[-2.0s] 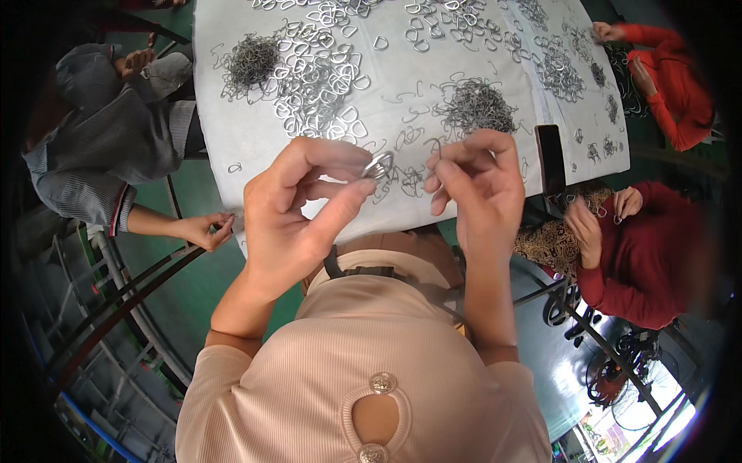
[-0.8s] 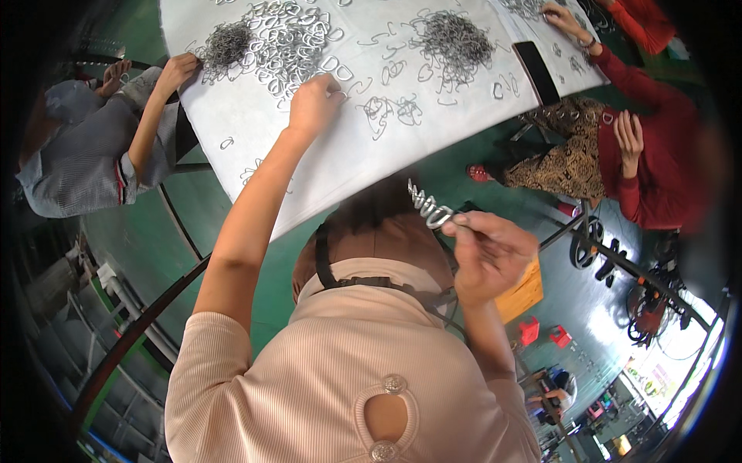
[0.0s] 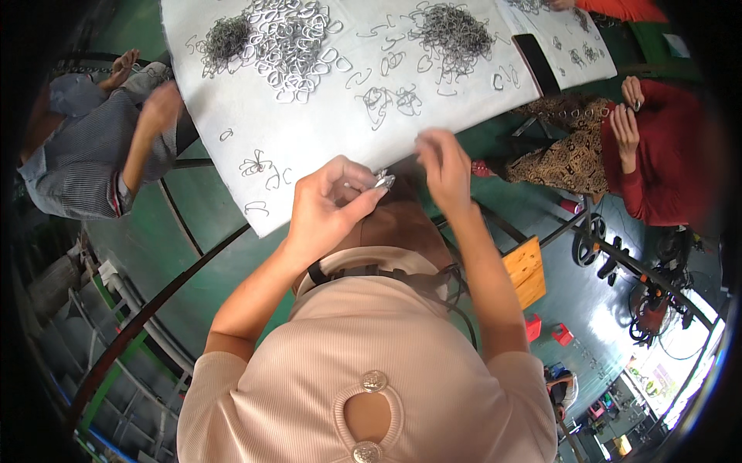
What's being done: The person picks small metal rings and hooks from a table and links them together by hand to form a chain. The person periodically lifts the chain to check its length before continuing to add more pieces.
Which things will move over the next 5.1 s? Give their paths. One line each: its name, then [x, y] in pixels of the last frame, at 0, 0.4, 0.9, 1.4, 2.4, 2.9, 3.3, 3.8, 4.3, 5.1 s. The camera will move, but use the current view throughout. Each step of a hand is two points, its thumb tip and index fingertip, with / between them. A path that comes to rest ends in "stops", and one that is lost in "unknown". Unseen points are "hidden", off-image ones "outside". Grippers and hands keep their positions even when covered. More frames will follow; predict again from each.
chain of metal rings and hooks: [384, 182] [385, 175] [386, 174] [393, 177] [404, 159] [392, 167] [388, 167] [389, 163] [393, 163] [389, 168]
thin wire hook: hidden [424, 68] [399, 173] hidden hidden hidden hidden hidden hidden hidden
left hand: [377, 193]/[370, 183] [382, 188]/[375, 181] [379, 181]/[371, 177] [346, 89]/[342, 81] [394, 159]/[397, 147] [386, 175]/[385, 166] [382, 179]/[383, 169] [384, 173]/[385, 161] [389, 172]/[387, 159] [385, 178]/[384, 165]
right hand: [419, 143]/[423, 136] [429, 76]/[431, 73] [411, 172]/[425, 158] [414, 198]/[434, 193] [411, 169]/[421, 159] [455, 73]/[455, 68] [430, 58]/[424, 49] [443, 44]/[437, 36] [433, 54]/[423, 46] [423, 59]/[419, 51]

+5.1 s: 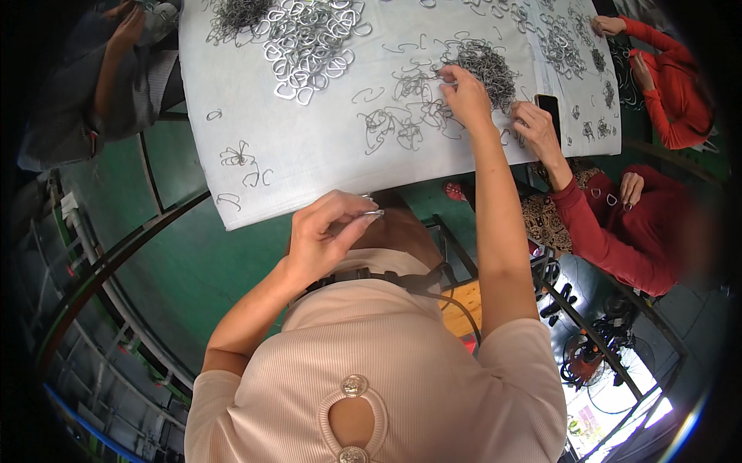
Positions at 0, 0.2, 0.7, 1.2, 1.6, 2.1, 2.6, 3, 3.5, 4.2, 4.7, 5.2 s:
chain of metal rings and hooks: [373, 211] [372, 209] [367, 209] [360, 217] [351, 220] [352, 226] [342, 228] [338, 234] [336, 231] [356, 240] [364, 229] [363, 228]
tangled wire hooks: hidden hidden hidden hidden hidden hidden hidden [359, 132] [335, 144] [304, 172] stops
thin wire hook: hidden hidden hidden hidden hidden hidden hidden hidden hidden [399, 114] [374, 239] hidden
left hand: [367, 218]/[369, 207] [365, 219]/[368, 207] [360, 219]/[363, 206] [354, 225]/[358, 215] [349, 233]/[353, 224] [349, 237]/[353, 227] [345, 243]/[349, 234] [343, 248]/[345, 240] [342, 248]/[344, 240] [352, 246]/[357, 238] [354, 232]/[356, 221] [288, 105]/[282, 92]
right hand: [439, 88]/[437, 77] [437, 93]/[433, 86] [420, 86]/[428, 86] [436, 95]/[435, 88] [449, 105]/[446, 93] [406, 105]/[408, 102] [353, 133]/[356, 129] [361, 122]/[362, 117] [344, 145]/[343, 135] [393, 108]/[400, 107] [382, 244]/[397, 232] [381, 251]/[400, 252]

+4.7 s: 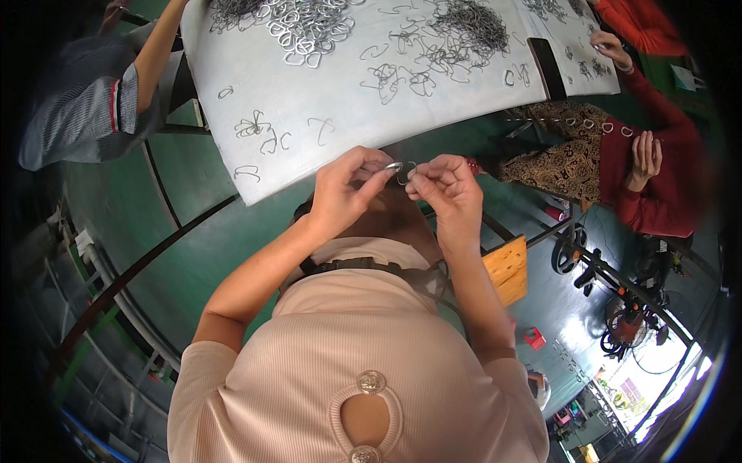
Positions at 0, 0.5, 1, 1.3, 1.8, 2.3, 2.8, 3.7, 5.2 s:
chain of metal rings and hooks: [394, 168] [394, 161] [422, 154] [437, 150] [460, 144] [446, 148] [414, 150] [408, 151] [405, 154]
silver D-ring: hidden hidden [287, 66] [287, 65] [400, 59] [508, 78] [508, 78] hidden hidden
left hand: [384, 173]/[385, 160] [298, 73]/[290, 64] [280, 65]/[273, 62] [276, 65]/[271, 65] [484, 76]/[486, 71] [383, 47]/[389, 40] [318, 69]/[324, 59] [398, 161]/[397, 153] [399, 173]/[400, 164]
right hand: [417, 175]/[430, 162] [417, 183]/[438, 179] [435, 171]/[447, 170] [446, 167]/[461, 168] [466, 169]/[479, 171] [462, 174]/[475, 173] [439, 164]/[451, 164] [448, 102]/[455, 89] [451, 62]/[452, 59]

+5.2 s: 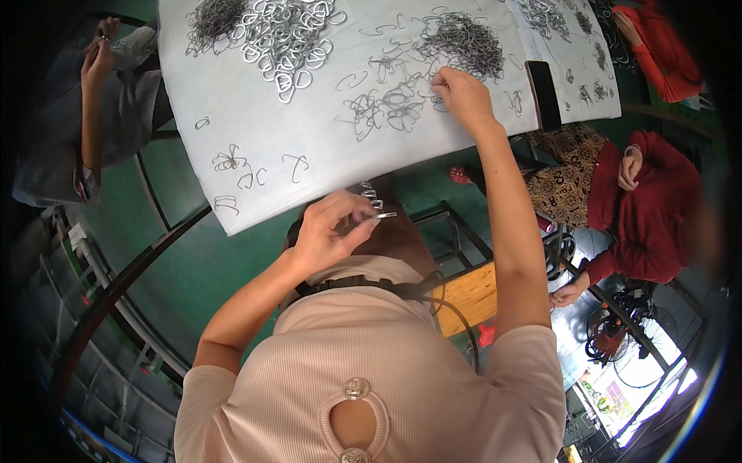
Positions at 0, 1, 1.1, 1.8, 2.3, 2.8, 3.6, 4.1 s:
chain of metal rings and hooks: [374, 203] [348, 222] [348, 223] [365, 227] [356, 215] [374, 217] [368, 206] [364, 196]
thin wire hook: hidden hidden hidden hidden [410, 123] [395, 214] hidden hidden
silver D-ring: hidden hidden hidden hidden hidden hidden [278, 77] [365, 183]
left hand: [368, 221]/[368, 214] [351, 248]/[349, 240] [350, 248]/[349, 240] [355, 235]/[353, 227] [354, 229]/[352, 221] [364, 225]/[362, 216] [281, 83]/[274, 78] [359, 183]/[362, 173]
right hand: [438, 88]/[439, 84] [397, 94]/[399, 89] [399, 93]/[401, 89] [398, 85]/[398, 80] [407, 123]/[419, 101] [394, 223]/[411, 211] [383, 223]/[391, 219] [376, 207]/[384, 205]

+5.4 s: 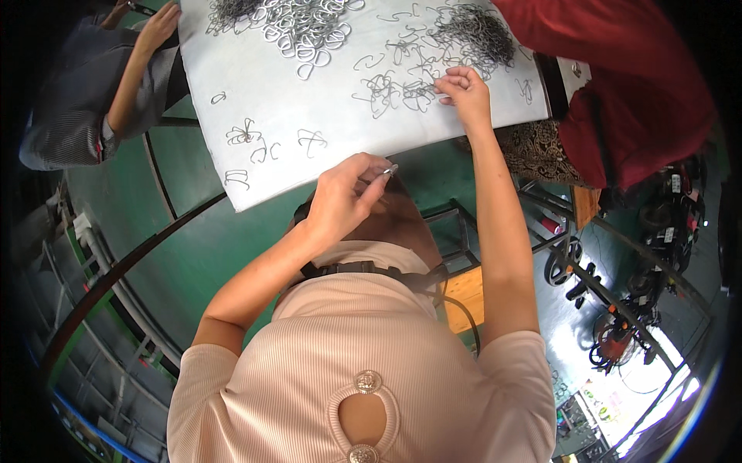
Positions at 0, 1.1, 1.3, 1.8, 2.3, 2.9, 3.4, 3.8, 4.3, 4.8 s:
chain of metal rings and hooks: [391, 170] [393, 167] [397, 167] [395, 169] [401, 161] [408, 152] [408, 156] [405, 159] [391, 160] [388, 156]
thin wire hook: [439, 86] [420, 161] [414, 165] [420, 175] hidden hidden hidden hidden hidden hidden
silver D-ring: hidden hidden hidden [298, 65] [370, 114] hidden hidden hidden hidden hidden
thin wire hook: hidden hidden hidden hidden hidden hidden hidden hidden [431, 75] [441, 92]
left hand: [381, 179]/[385, 164] [384, 175]/[383, 166] [389, 176]/[389, 166] [307, 69]/[297, 63] [368, 116]/[364, 110] [398, 157]/[394, 150] [398, 162]/[394, 155] [393, 166]/[389, 159] [382, 166]/[378, 160] [379, 161]/[376, 153]
right hand: [437, 82]/[444, 74] [424, 160]/[444, 149] [417, 175]/[436, 168] [419, 183]/[437, 184] [412, 169]/[425, 167] [439, 121]/[441, 117] [428, 86]/[427, 85] [432, 84]/[435, 81] [429, 72]/[431, 71] [439, 85]/[448, 82]

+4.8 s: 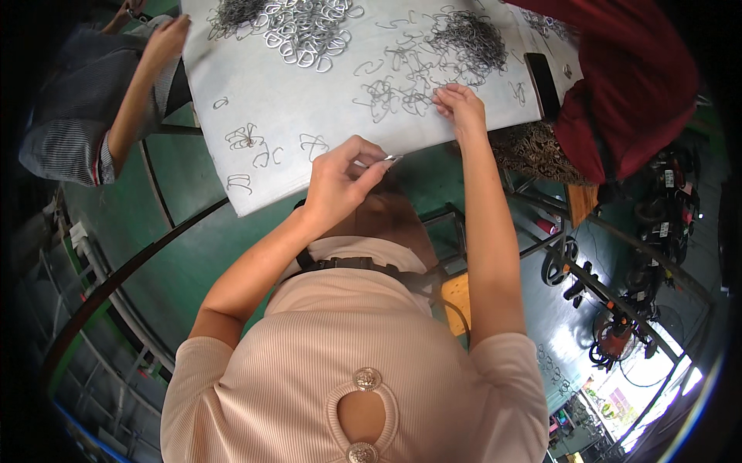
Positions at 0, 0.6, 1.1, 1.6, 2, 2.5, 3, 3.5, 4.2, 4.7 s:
chain of metal rings and hooks: [391, 159] [398, 168] [382, 181] [404, 178] [407, 175] [403, 165] [397, 168] [392, 177] stops
thin wire hook: [438, 97] [417, 165] hidden hidden hidden hidden hidden hidden hidden hidden
silver D-ring: hidden hidden [304, 61] [406, 170] [407, 169] hidden hidden hidden hidden hidden
thin wire hook: hidden hidden hidden hidden hidden hidden hidden [437, 65] [422, 172] [413, 181]
left hand: [382, 163]/[380, 156] [378, 169]/[380, 159] [308, 63]/[302, 59] [403, 172]/[410, 166] [405, 176]/[414, 165] [401, 181]/[410, 161] [397, 180]/[405, 162] [386, 189]/[395, 173] [386, 189]/[396, 172] [325, 75]/[322, 66]
right hand: [437, 90]/[445, 87] [419, 175]/[437, 176] [403, 208]/[423, 211] [401, 192]/[417, 195] [405, 189]/[423, 191] [426, 70]/[429, 69] [426, 65]/[428, 65] [430, 66]/[434, 63] [423, 185]/[446, 173] [413, 192]/[434, 185]

